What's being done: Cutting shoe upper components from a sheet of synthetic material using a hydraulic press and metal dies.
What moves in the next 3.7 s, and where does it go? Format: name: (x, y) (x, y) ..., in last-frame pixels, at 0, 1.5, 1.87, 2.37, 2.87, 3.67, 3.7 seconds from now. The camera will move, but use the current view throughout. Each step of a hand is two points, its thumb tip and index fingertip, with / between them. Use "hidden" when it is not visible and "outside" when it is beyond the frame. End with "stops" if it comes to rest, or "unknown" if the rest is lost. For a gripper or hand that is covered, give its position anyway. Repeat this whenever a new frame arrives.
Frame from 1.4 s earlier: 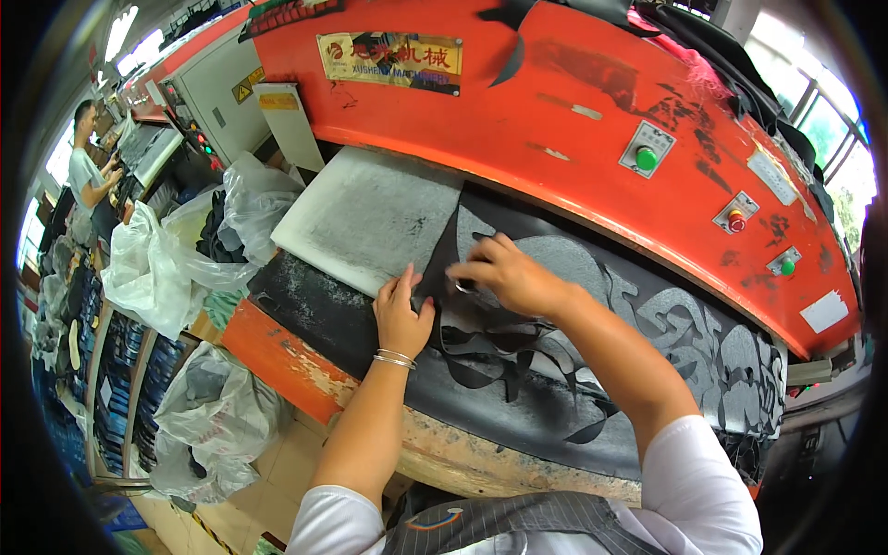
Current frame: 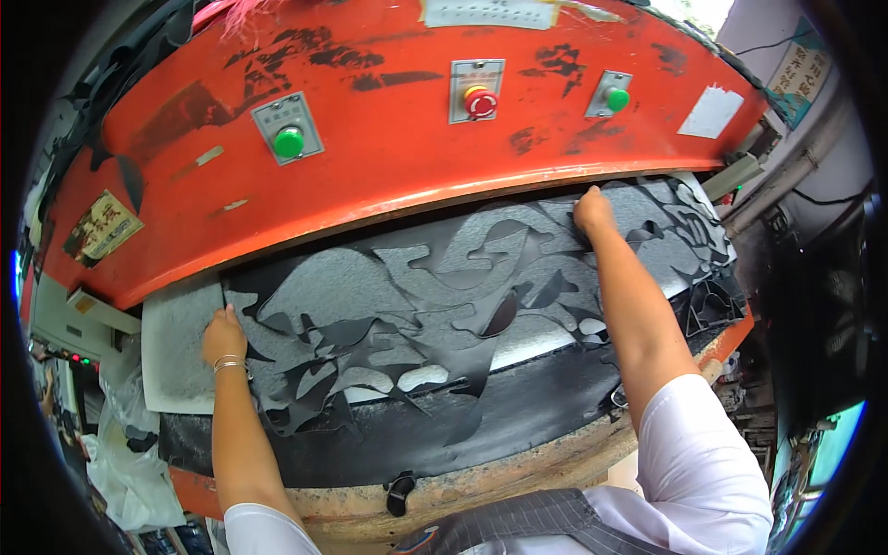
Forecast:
black synthetic leather sheet: (430, 298) (437, 301) (443, 304) (458, 300) (487, 262) (498, 287) (503, 286)
left hand: (228, 305)/(225, 318) (224, 275)/(216, 283) (219, 264)/(216, 274) (230, 291)/(224, 270) (316, 322)/(300, 291) (455, 419)/(437, 375) (464, 427)/(447, 382)
right hand: (586, 196)/(590, 197) (646, 304)/(653, 297) (639, 306)/(650, 308) (660, 335)/(671, 355) (704, 252)/(705, 253) (705, 253)/(712, 263) (707, 253)/(715, 264)

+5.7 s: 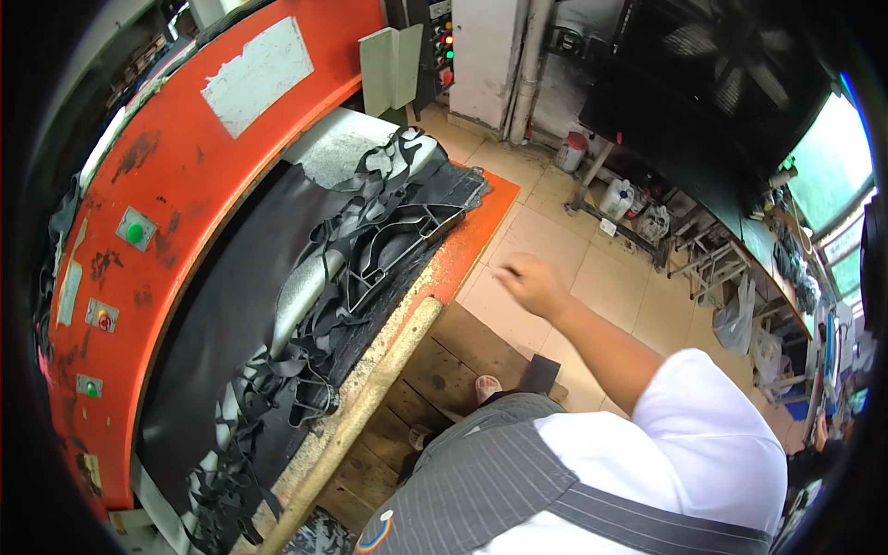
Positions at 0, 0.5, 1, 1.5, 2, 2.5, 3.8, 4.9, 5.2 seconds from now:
black synthetic leather sheet: (236, 319) (236, 319) (236, 319) (257, 380) (225, 405) stops
large arch-shaped metal die: (395, 247) (395, 247) (429, 244) (298, 255) (230, 471) (229, 501) (213, 493) (185, 485) (186, 482)
right hand: (496, 277)/(500, 273) (365, 300)/(386, 275) (406, 258)/(417, 236) (334, 276)/(330, 243) (281, 519)/(265, 514) (253, 530)/(242, 513) (230, 540)/(223, 528) (210, 497)/(193, 483) (212, 490)/(184, 471)

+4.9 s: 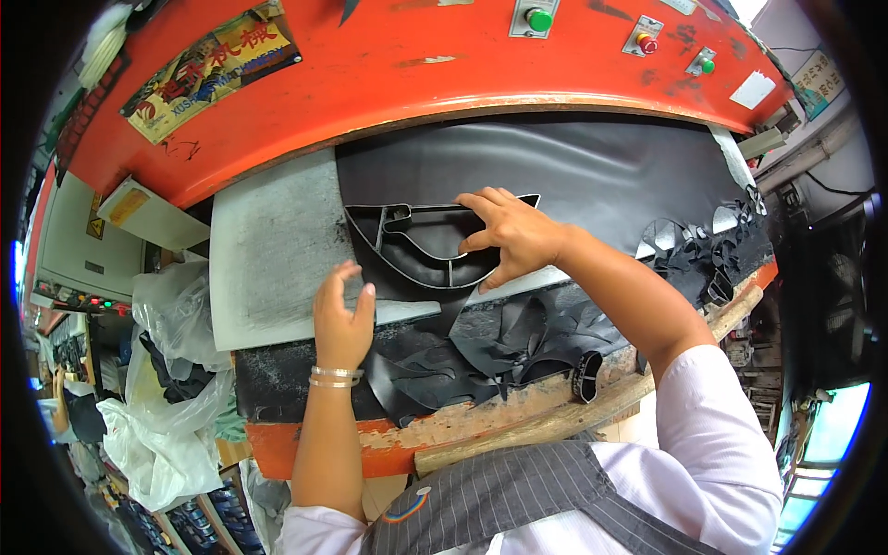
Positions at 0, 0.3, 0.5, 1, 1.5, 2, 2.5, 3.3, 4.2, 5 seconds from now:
large arch-shaped metal die: (433, 243) (428, 240) (439, 238) (438, 242) (434, 243) (424, 223) (424, 223) (424, 223) (469, 159) (486, 179)
sliding press table with white cutting board: (506, 291) (506, 291) (506, 291) (506, 291) (520, 293) (586, 284) (586, 284) (516, 278) (523, 268) (523, 268)
left hand: (371, 289)/(360, 273) (356, 256)/(346, 238) (351, 248)/(345, 229) (344, 245)/(335, 230) (343, 252)/(332, 235) (496, 228)/(488, 222) (645, 173)/(616, 189) (503, 389)/(487, 394) (411, 252)/(384, 221) (397, 229)/(389, 224)
right hand: (493, 288)/(467, 249) (494, 278)/(470, 223) (507, 262)/(521, 206) (498, 264)/(514, 225) (495, 265)/(512, 222) (754, 146)/(745, 135) (778, 144)/(773, 133) (485, 215)/(457, 217) (517, 132)/(522, 130) (563, 213)/(560, 174)

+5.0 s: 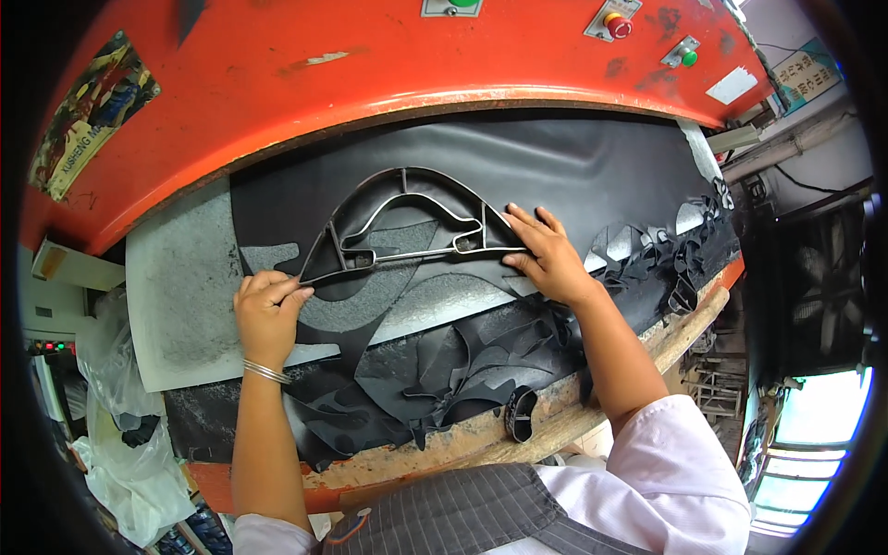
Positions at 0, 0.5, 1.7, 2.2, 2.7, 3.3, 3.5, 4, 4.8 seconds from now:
large arch-shaped metal die: (409, 226) (406, 233) hidden (448, 231) (428, 312) (581, 486) (681, 407) (762, 317) (575, 274)
sliding press table with white cutting board: (465, 305) (465, 305) (465, 305) (483, 290) (515, 325) stops
curved black cut shoe pieces: hidden hidden hidden hidden hidden hidden hidden (529, 521) outside
left hand: (307, 292)/(298, 285) (301, 301)/(291, 295) (470, 372)/(451, 383) (481, 443)/(469, 447) (446, 525)/(438, 515) (590, 532)/(576, 480) (688, 460)/(668, 418) (471, 531)/(494, 503) (527, 335)/(519, 317)
right hand: (507, 263)/(506, 213) (504, 267)/(498, 221) (609, 359)/(601, 301) (587, 420)/(571, 396) (485, 342)/(483, 278) (593, 524)/(599, 502) (637, 503)/(648, 457) (749, 377)/(751, 355) (584, 322)/(585, 276)

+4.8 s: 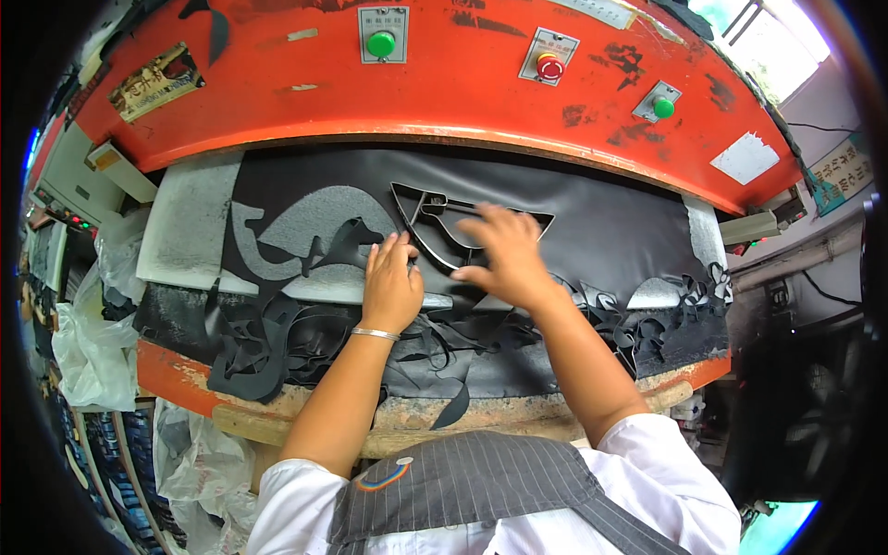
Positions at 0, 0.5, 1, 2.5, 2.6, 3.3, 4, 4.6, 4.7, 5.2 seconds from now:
large arch-shaped metal die: (465, 229) (475, 242) (474, 244) (481, 228) (472, 229) (518, 202) (521, 207) (521, 208) (516, 210) hidden
sliding press table with white cutting board: (444, 305) (444, 305) (442, 311) (442, 300) (460, 286) (460, 286) (460, 286) (478, 288) (482, 297) (533, 322)
left hand: (414, 269)/(411, 251) (414, 270)/(414, 257) (408, 269)/(406, 255) (460, 355)/(442, 339) (450, 325)/(438, 302) (439, 233)/(432, 205) (428, 219)/(425, 211) (428, 224)/(426, 213) (424, 225)/(421, 205) (375, 175)/(353, 204)
right hand: (466, 277)/(472, 231) (506, 287)/(529, 262) (503, 290)/(524, 258) (473, 299)/(456, 286) (446, 266)/(422, 255) (561, 193)/(566, 192) (570, 265)/(578, 223) (571, 274)/(579, 227) (575, 270)/(592, 218) (735, 189)/(763, 180)

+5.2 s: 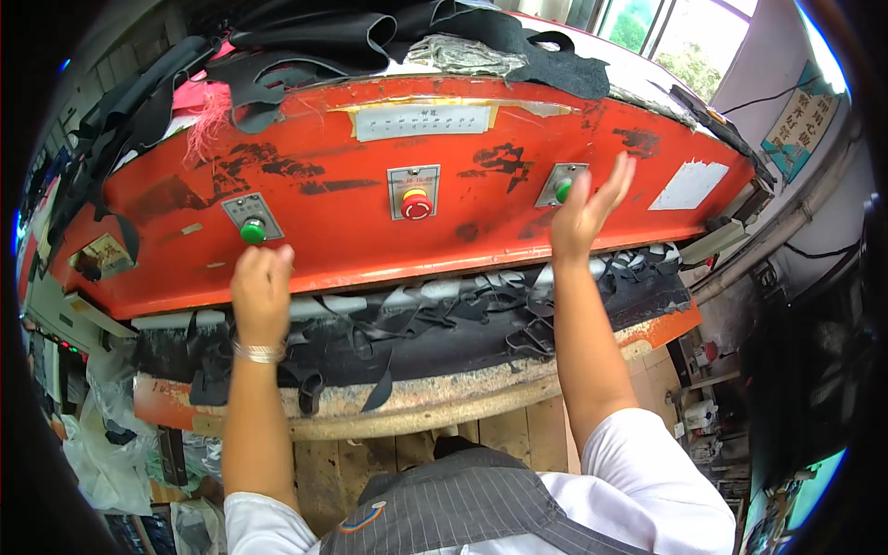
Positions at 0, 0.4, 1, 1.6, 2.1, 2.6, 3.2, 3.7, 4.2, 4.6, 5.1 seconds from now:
large arch-shaped metal die: hidden hidden (434, 270) (446, 294) (528, 229) (526, 270) (525, 271) (528, 275) hidden hidden hidden
sliding press table with white cutting board: (423, 340) (421, 359) (418, 336) (455, 338) (455, 338) (455, 338) (455, 338) (478, 340) (488, 312) (488, 312) (498, 325)
left hand: (293, 260)/(286, 280) (407, 444)/(392, 434) (377, 270)/(375, 262) (409, 316)/(412, 308) (477, 292)/(472, 277) (490, 298)/(481, 287) (492, 299)/(485, 287) (495, 301)/(486, 286) (269, 243)/(240, 246) (305, 236)/(255, 231) (506, 371)/(498, 376)
right hand: (566, 182)/(601, 160) (435, 450)/(425, 428) (408, 412)/(404, 396) (455, 299)/(438, 294) (530, 295)/(530, 258) (548, 299)/(530, 279) (555, 295)/(561, 271) (557, 296)/(561, 264) (584, 266)/(593, 239) (562, 248)/(574, 239) (584, 367)/(582, 347)

